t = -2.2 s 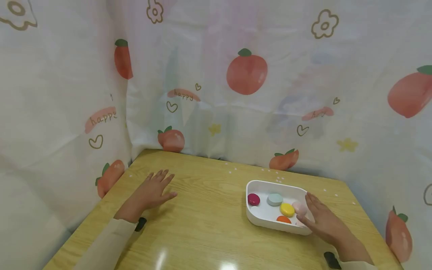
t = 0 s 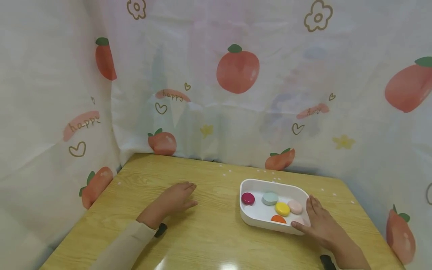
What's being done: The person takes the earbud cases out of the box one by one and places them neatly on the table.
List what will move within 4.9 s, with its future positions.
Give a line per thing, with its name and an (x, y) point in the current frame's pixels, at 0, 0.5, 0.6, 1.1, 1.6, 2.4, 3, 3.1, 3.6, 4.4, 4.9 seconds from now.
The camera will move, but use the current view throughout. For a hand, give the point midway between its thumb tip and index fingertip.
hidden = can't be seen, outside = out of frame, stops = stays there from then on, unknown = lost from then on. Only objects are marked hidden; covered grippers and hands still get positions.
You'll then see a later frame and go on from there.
magenta earbud case: (248, 199) (248, 199) (248, 199) (248, 199) (248, 199) (248, 199) (250, 203) (251, 203) (254, 205) (256, 207) (259, 208)
left hand: (204, 194) (229, 193) (235, 192) (257, 193) (265, 190) (268, 198) (265, 203) (265, 203) (266, 205) stops

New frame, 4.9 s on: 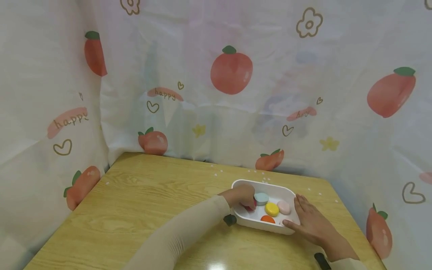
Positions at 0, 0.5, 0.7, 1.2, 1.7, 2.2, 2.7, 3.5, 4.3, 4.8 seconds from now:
magenta earbud case: (250, 207) (251, 206) (253, 202) (252, 197) (239, 185) (229, 183) (221, 185) (216, 191) stops
left hand: (259, 206) (260, 205) (261, 203) (262, 195) (249, 183) (240, 181) (232, 184) (225, 188) (224, 189) (223, 183)

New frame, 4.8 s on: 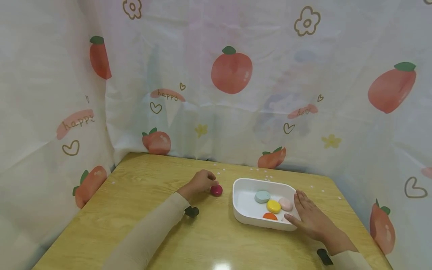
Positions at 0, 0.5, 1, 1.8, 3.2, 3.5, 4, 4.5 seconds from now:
light blue earbud case: (263, 197) (263, 197) (263, 197) (263, 197) (263, 200) (263, 201) (264, 203) (265, 206)
left hand: (225, 181) (235, 174) (249, 174) (265, 182) (273, 196) (273, 199) (276, 199) (275, 202)

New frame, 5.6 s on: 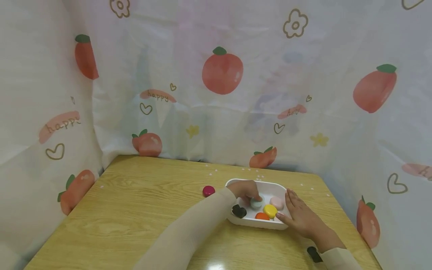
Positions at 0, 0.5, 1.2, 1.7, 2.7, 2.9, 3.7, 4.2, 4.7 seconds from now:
light blue earbud case: (257, 202) (257, 200) (256, 195) (251, 190) (227, 182) (222, 180) (207, 181) (199, 184) (195, 187)
left hand: (266, 200) (267, 197) (266, 194) (261, 189) (238, 180) (232, 179) (217, 179) (209, 181) (205, 184)

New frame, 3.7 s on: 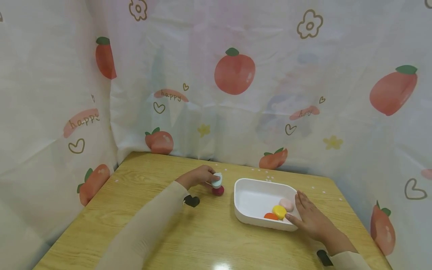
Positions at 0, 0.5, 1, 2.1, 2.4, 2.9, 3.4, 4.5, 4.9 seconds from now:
light blue earbud case: (217, 180) (209, 182) (205, 186) stops
left hand: (226, 178) (219, 180) (214, 183) (214, 184) (214, 185) (214, 185) (213, 183) (227, 170) (240, 172)

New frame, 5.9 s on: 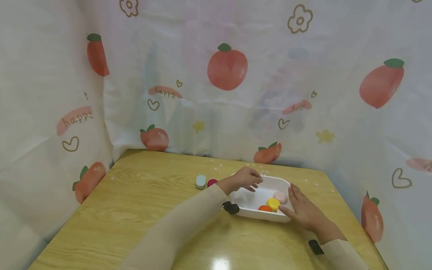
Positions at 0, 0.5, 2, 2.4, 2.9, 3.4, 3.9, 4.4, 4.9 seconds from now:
yellow earbud case: (273, 204) (273, 204) (275, 205) (276, 205) (275, 204) (274, 199) (270, 195) (265, 192) (258, 187)
left hand: (270, 181) (277, 189) (279, 201) (281, 201) (281, 200) (281, 197) (277, 195) (273, 192) (266, 187)

